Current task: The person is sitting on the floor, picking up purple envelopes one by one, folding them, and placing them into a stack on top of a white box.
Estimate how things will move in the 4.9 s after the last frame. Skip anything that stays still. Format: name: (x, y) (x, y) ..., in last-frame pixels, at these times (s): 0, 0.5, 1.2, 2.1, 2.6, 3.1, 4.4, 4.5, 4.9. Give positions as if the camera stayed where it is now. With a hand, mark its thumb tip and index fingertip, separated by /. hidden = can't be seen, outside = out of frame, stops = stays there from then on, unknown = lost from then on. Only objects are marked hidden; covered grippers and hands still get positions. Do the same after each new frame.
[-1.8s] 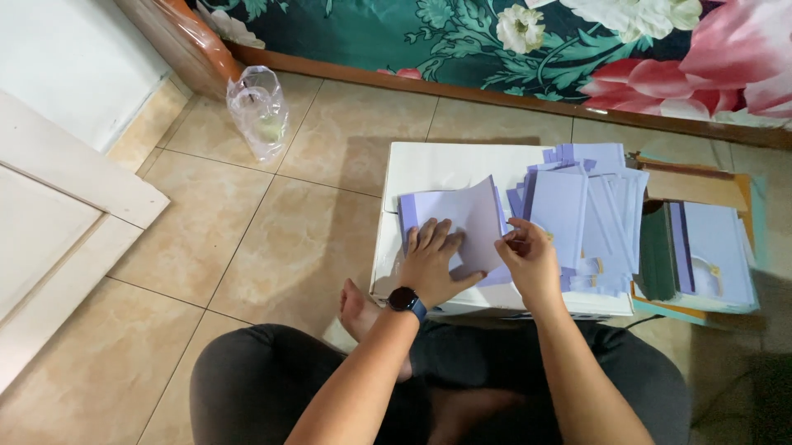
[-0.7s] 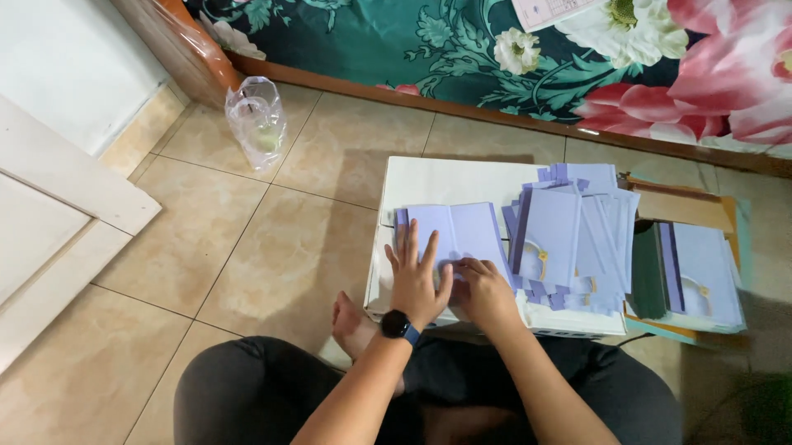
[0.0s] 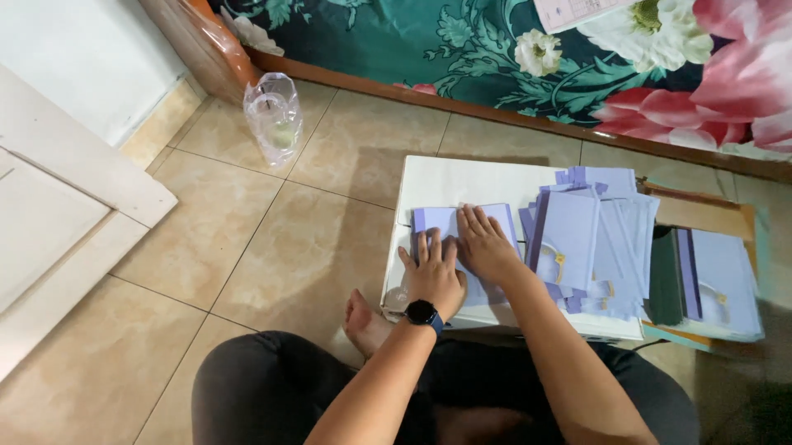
purple envelope with ring print: (463, 245) (471, 248) (476, 255) hidden hidden hidden hidden hidden hidden
purple envelope with ring print: (567, 240) (567, 240) (547, 215) (495, 250) (492, 248) (473, 248) (469, 251) (465, 250) (460, 245)
left hand: (455, 272)/(452, 242) (445, 266)/(451, 230) (479, 271)/(457, 228) (482, 281)/(471, 247) (483, 282)/(477, 250) (449, 251)/(454, 239) (447, 271)/(456, 250) (449, 271)/(459, 247) (459, 272)/(449, 234)
right hand: (460, 243)/(462, 213) (481, 291)/(492, 261) (567, 257)/(575, 242) (509, 270)/(524, 252) (516, 266)/(520, 243) (482, 276)/(475, 273) (526, 278)/(517, 241) (503, 281)/(485, 260) (469, 261)/(458, 229)

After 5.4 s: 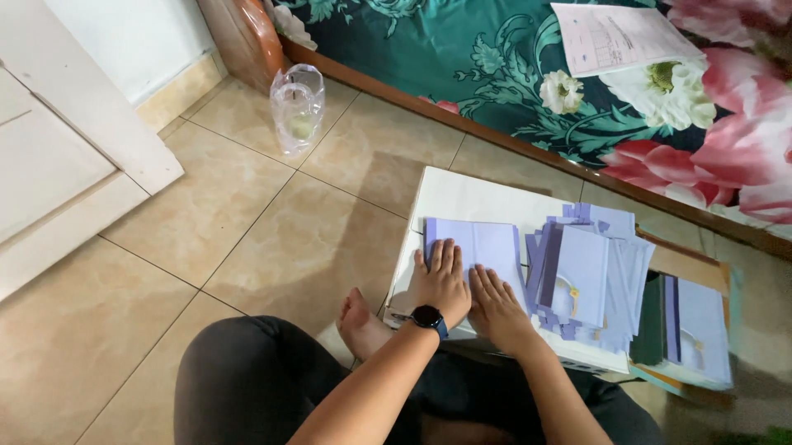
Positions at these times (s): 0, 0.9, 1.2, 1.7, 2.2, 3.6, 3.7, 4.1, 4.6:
purple envelope with ring print: (575, 273) (575, 273) (575, 273) (575, 273) (575, 273) (497, 276) (498, 276) (492, 273) (491, 263)
left hand: (461, 279)/(458, 248) (452, 276)/(455, 249) (451, 278)/(455, 248) (453, 281)/(455, 250) (458, 280)/(454, 250) (494, 305)/(491, 273) stops
right hand: (472, 307)/(472, 271) (468, 286)/(468, 254) (462, 260)/(467, 231) (469, 272)/(465, 240) (478, 332)/(475, 300) (619, 312)/(657, 302) (603, 294)/(639, 279) (514, 295)/(531, 290) (530, 284)/(544, 266)

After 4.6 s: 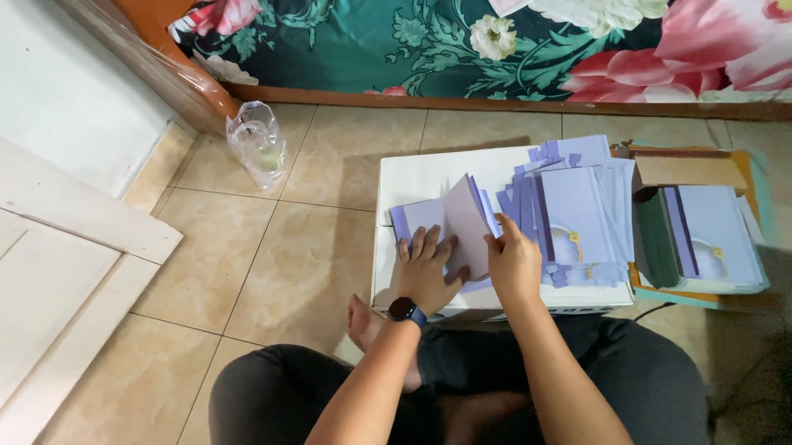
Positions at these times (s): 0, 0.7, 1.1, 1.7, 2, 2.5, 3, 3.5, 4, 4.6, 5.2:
purple envelope with ring print: (469, 227) (468, 236) (469, 235) (446, 236) (444, 237) (439, 238) (438, 237) (441, 237) (442, 238) (450, 242) hidden
purple envelope with ring print: (572, 216) (572, 216) (572, 216) (572, 216) (572, 216) (572, 216) (572, 216) (572, 216) (572, 216) (578, 213) (472, 234)
left hand: (466, 273)/(453, 238) (461, 275)/(449, 240) (458, 272)/(447, 239) (413, 245)/(409, 219) (440, 264)/(437, 232) (434, 260)/(421, 230) (430, 259)/(419, 228) (429, 257)/(420, 226) (431, 257)/(421, 227) (455, 264)/(440, 234) (461, 265)/(458, 239)
right hand: (490, 240)/(499, 218) (487, 244)/(497, 226) (488, 249)/(493, 236) (453, 262)/(451, 256) (455, 268)/(452, 262) (437, 242)/(428, 213) (440, 247)/(434, 240) (460, 280)/(449, 257) (449, 261)/(461, 245) (601, 241)/(609, 227) (484, 258)/(503, 244)

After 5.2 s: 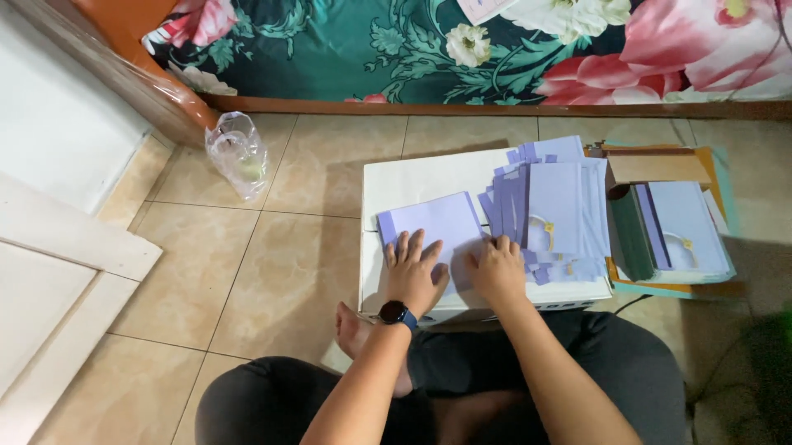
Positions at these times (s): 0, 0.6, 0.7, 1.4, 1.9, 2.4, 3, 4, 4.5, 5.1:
purple envelope with ring print: (455, 237) (457, 233) (455, 232) (433, 237) (431, 240) (438, 243) (439, 238) (435, 239) (434, 237) hidden
purple envelope with ring print: (553, 208) (553, 208) (553, 208) (553, 208) (553, 208) (553, 208) (553, 208) (553, 208) (553, 208) (433, 221)
left hand: (445, 268)/(441, 242) (442, 268)/(438, 243) (442, 268)/(439, 242) (413, 262)/(397, 228) (394, 252)/(388, 228) (388, 251)/(394, 229) (418, 265)/(415, 231) (415, 268)/(415, 250) (416, 262)/(414, 245) (433, 262)/(414, 227)
right hand: (468, 260)/(486, 245) (475, 249)/(482, 236) (476, 246)/(482, 236) (436, 279)/(439, 279) (404, 288)/(428, 244) (413, 307)/(425, 237) (465, 268)/(451, 231) (424, 237)/(417, 206) (446, 271)/(458, 267) (464, 249)/(464, 216)

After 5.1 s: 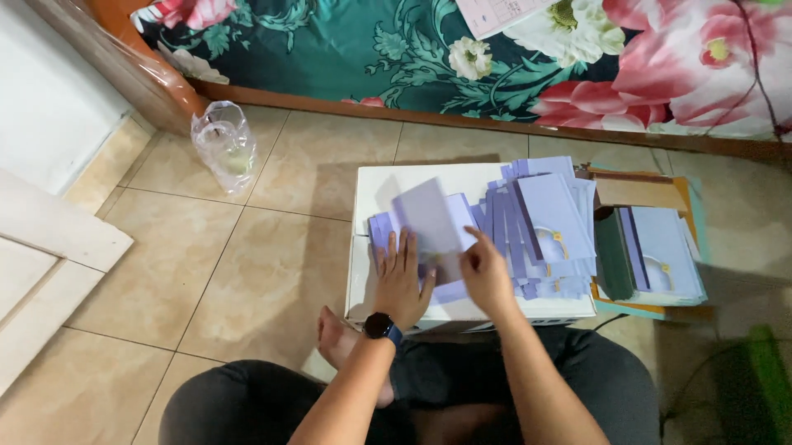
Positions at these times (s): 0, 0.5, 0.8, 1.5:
purple envelope with ring print: (429, 230) (455, 246) (453, 247) (447, 242)
purple envelope with ring print: (553, 219) (549, 225) (531, 226) (531, 226)
left hand: (432, 272)/(414, 235) (436, 284)/(428, 258) (432, 284)/(424, 257) (428, 279)/(421, 262)
right hand: (465, 261)/(466, 228) (551, 234)/(564, 214) (464, 270)/(489, 244) (471, 261)/(470, 243)

